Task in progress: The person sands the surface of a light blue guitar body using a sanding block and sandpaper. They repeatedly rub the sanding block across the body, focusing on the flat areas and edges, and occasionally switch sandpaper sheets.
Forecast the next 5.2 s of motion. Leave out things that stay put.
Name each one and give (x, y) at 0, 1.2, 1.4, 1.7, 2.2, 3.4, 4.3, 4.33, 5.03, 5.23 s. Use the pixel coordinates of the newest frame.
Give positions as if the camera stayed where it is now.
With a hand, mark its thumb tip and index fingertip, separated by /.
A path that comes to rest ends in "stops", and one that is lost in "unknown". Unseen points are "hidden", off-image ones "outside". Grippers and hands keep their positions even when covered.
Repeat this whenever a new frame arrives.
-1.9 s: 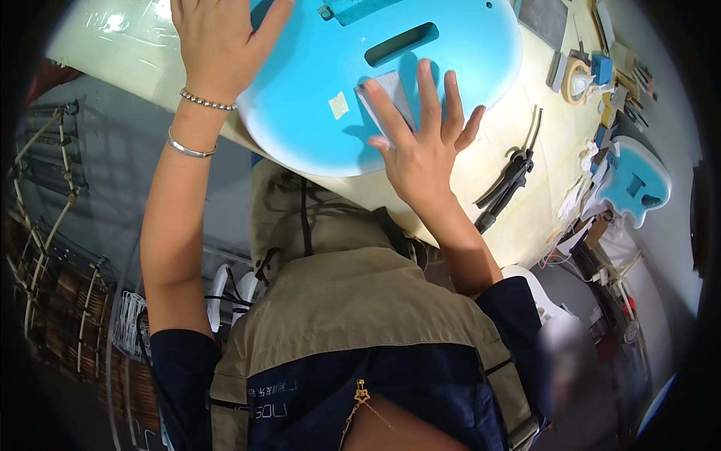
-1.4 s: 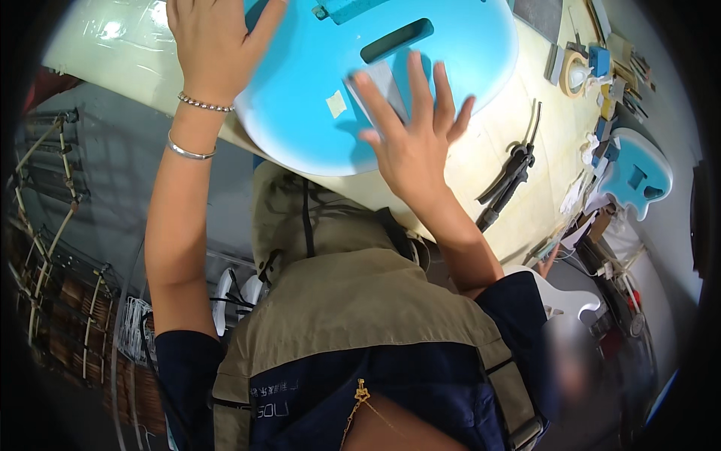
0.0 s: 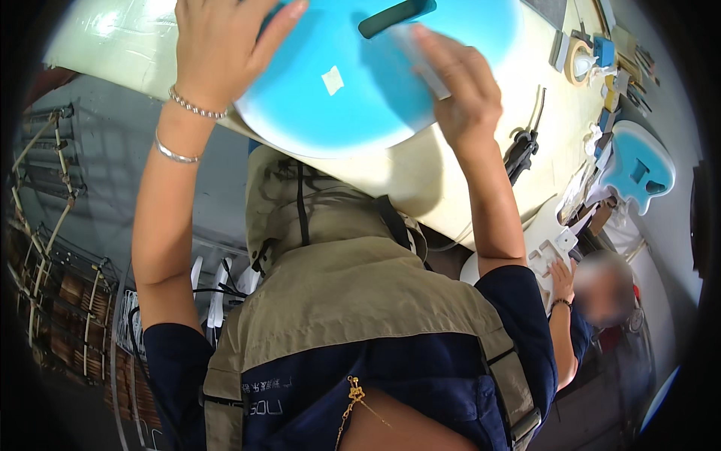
sanding block wrapped in gray sandpaper: (421, 61) (396, 66) (398, 71) (395, 68) (386, 61) (375, 79) (373, 70) (366, 60) (508, 101) (432, 112)
left hand: (303, 12)/outside (285, 58)/(290, 11) outside outside (286, 1)/outside (284, 1)/outside outside outside outside (338, 66)/(346, 45)
right hand: (426, 61)/(421, 28) (368, 99)/(370, 54) (377, 105)/(365, 62) (371, 101)/(365, 62) (367, 99)/(360, 57) (360, 100)/(369, 54) (367, 93)/(368, 51) (362, 88)/(363, 46) (526, 102)/(511, 83) (438, 107)/(447, 95)

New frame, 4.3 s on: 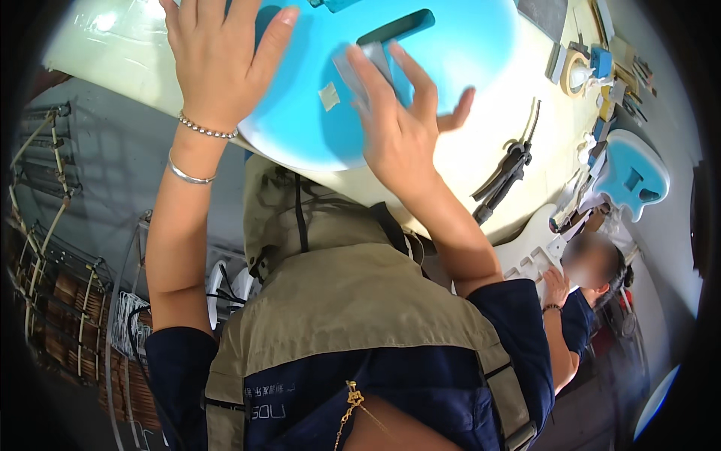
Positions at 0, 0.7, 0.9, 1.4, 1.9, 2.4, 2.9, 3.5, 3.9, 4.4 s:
sanding block wrapped in gray sandpaper: (365, 74) (503, 116) (428, 127) (347, 120) (352, 116) (337, 106) (353, 93) (343, 94) (335, 108) (336, 102)
left hand: (289, 10)/outside (308, 11)/outside (339, 83)/(347, 61) (302, 109)/(279, 113) outside (285, 3)/outside stops
right hand: (360, 102)/(364, 61) (521, 118)/(507, 98) (435, 124)/(444, 109) (375, 138)/(375, 90) (322, 103)/(368, 89) (317, 99)/(356, 69) (325, 100)/(363, 66) (318, 99)/(361, 69) (315, 106)/(354, 73) (314, 98)/(358, 72)

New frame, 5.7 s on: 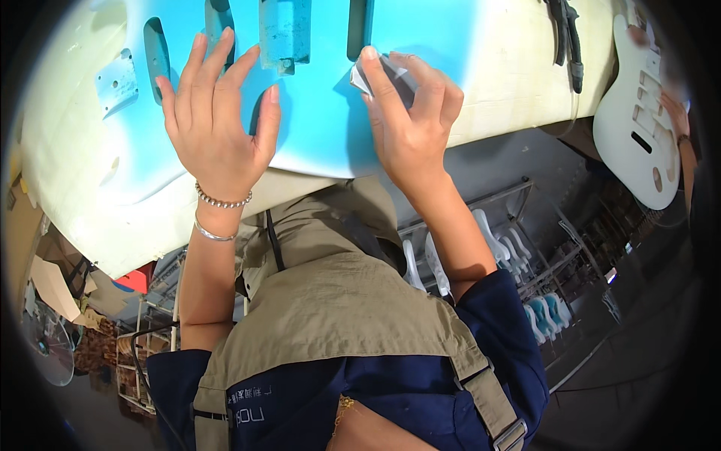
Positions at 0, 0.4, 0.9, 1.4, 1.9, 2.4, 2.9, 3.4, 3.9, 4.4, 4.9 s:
sanding block wrapped in gray sandpaper: (383, 79) outside (401, 78) (381, 71) (394, 69) (400, 70) (376, 69) (417, 86) (394, 80) (376, 85) (374, 85)
left hand: (267, 87)/(257, 52) (324, 111)/(313, 58) (243, 80)/(168, 76) (225, 86)/(164, 90) (221, 88)/(159, 96) (218, 89)/(156, 100) (216, 90)/(156, 100) stops
right hand: (372, 103)/(367, 65) (474, 17)/outside (398, 86)/(373, 67) (396, 73)/(360, 61) (405, 68)/(369, 59) (410, 69)/(374, 59) (403, 73)/(360, 62) (431, 87)/(401, 69) (414, 74)/(389, 69) (405, 70)/(387, 69) (404, 76)/(389, 71)

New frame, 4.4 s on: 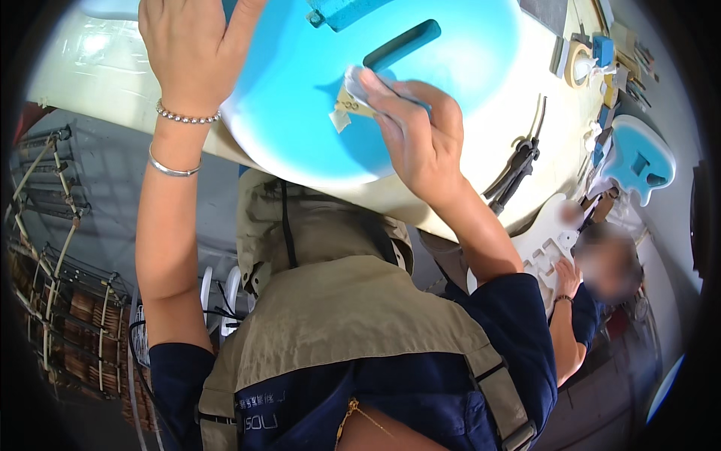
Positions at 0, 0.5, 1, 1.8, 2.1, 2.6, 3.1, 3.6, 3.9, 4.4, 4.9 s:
sanding block wrapped in gray sandpaper: (374, 96) (373, 95) (383, 104) (535, 111) (550, 119) (550, 119) (550, 119) hidden hidden hidden hidden
thin metal scraper blade: hidden hidden hidden hidden (598, 31) (599, 23) (599, 16) (508, 178) (418, 148) (416, 96) (420, 97)
left hand: outside outside outside (318, 66)/(334, 21) (337, 94)/(359, 66) (339, 77)/(359, 37) (302, 100)/(366, 31) (316, 65)/(378, 49) (301, 86)/(370, 37) (272, 89)/(331, 9) unknown
right hand: (385, 110)/(382, 95) (380, 114)/(381, 98) (384, 116)/(386, 105) (553, 123)/(550, 118) (513, 105)/(521, 99) (574, 13)/(572, 17) (567, 7)/(577, 16) (456, 169)/(460, 139) (360, 150)/(378, 145) (351, 115)/(369, 109) (358, 120)/(374, 113)

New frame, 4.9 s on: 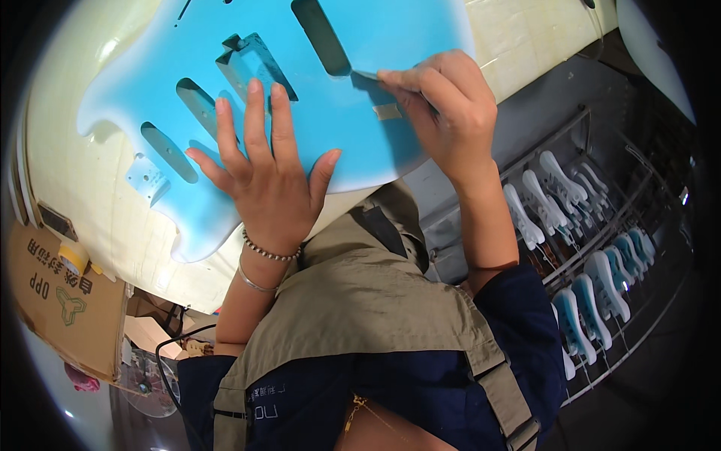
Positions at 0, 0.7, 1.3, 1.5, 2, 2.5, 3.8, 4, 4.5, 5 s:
thin metal scraper blade: (368, 77) (356, 78) (358, 84) (365, 71) (355, 83) (351, 92) (364, 91) (364, 80) (363, 78) (358, 82)

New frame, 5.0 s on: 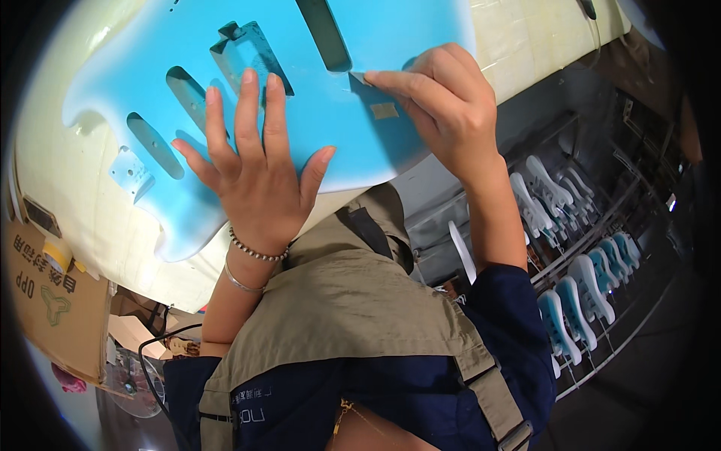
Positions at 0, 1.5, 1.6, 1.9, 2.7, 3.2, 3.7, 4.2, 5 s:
thin metal scraper blade: (360, 78) (364, 65) (364, 66) (367, 71) (355, 64) (521, 86) outside hidden hidden
right hand: (398, 90)/(380, 76) (401, 84)/(386, 69) (399, 80)/(384, 65) (405, 85)/(389, 71) (393, 88)/(377, 73) (521, 61)/(511, 52) outside unknown

